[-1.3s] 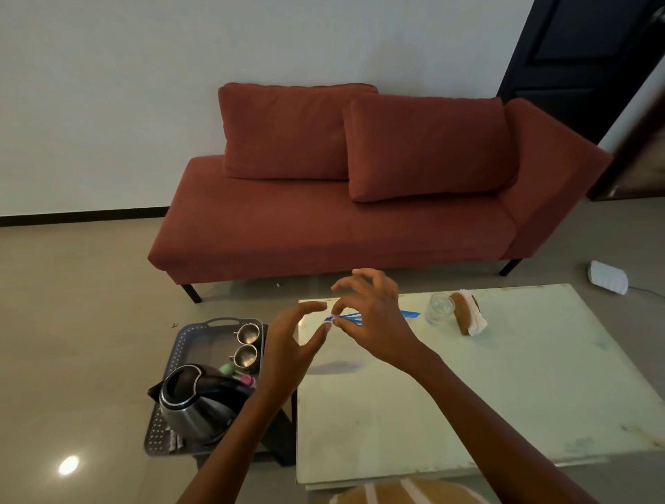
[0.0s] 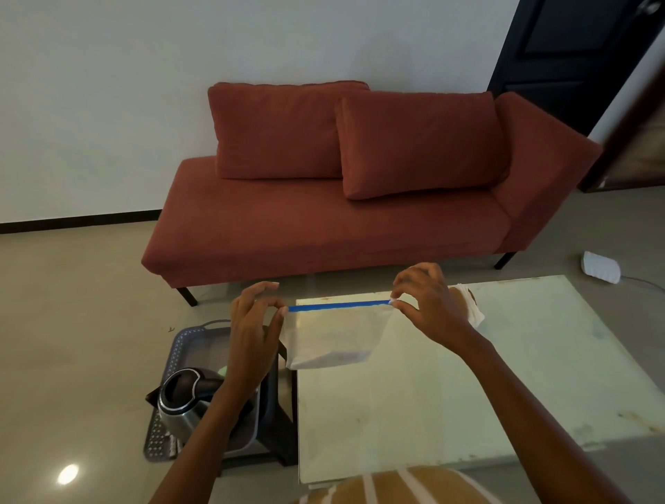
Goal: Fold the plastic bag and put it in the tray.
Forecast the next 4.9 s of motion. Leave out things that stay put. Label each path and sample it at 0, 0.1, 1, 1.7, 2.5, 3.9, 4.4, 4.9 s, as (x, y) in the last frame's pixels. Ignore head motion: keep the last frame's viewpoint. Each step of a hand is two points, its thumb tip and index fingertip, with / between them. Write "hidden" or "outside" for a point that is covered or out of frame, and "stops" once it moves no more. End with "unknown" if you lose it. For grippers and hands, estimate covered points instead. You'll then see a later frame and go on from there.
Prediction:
clear plastic bag with blue zipper: (335, 334) (335, 332) (343, 337) (350, 334) (350, 324) (353, 332) (353, 327) (352, 325)
left hand: (284, 307)/(283, 307) (288, 304)/(288, 304) (268, 290)/(288, 295) (310, 323)/(323, 324) (302, 312)/(300, 305) (309, 318)/(312, 311) (315, 330)/(316, 309) (307, 331)/(316, 325)
right hand: (392, 299)/(393, 295) (392, 298)/(393, 295) (383, 324)/(371, 315) (395, 313)/(394, 307) (400, 296)/(403, 290) (396, 309)/(395, 305) (401, 309)/(394, 303) (403, 310)/(399, 302)

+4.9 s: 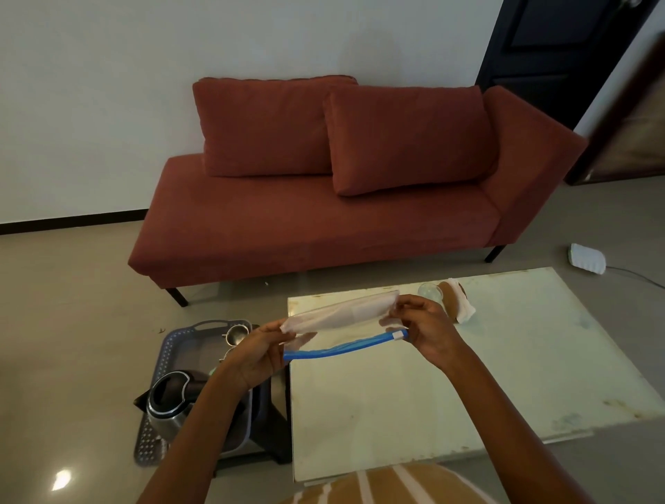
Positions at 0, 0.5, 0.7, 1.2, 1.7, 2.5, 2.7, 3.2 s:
clear plastic bag with blue zipper: (342, 323) (361, 332) (354, 337) (351, 324) (344, 327) (188, 339) (179, 322) (183, 339)
left hand: (296, 331)/(305, 324) (327, 349)/(331, 323) (325, 343)/(319, 312) (330, 336)/(322, 323) (324, 341)/(311, 330) (152, 349)/(148, 341) (147, 336)/(142, 341) (167, 364)/(168, 370)
right hand: (392, 307)/(388, 299) (401, 294)/(392, 282) (390, 314)/(384, 296) (386, 317)/(391, 298) (373, 319)/(375, 302) (221, 337)/(220, 327) (209, 311)/(212, 302) (194, 313)/(187, 310)

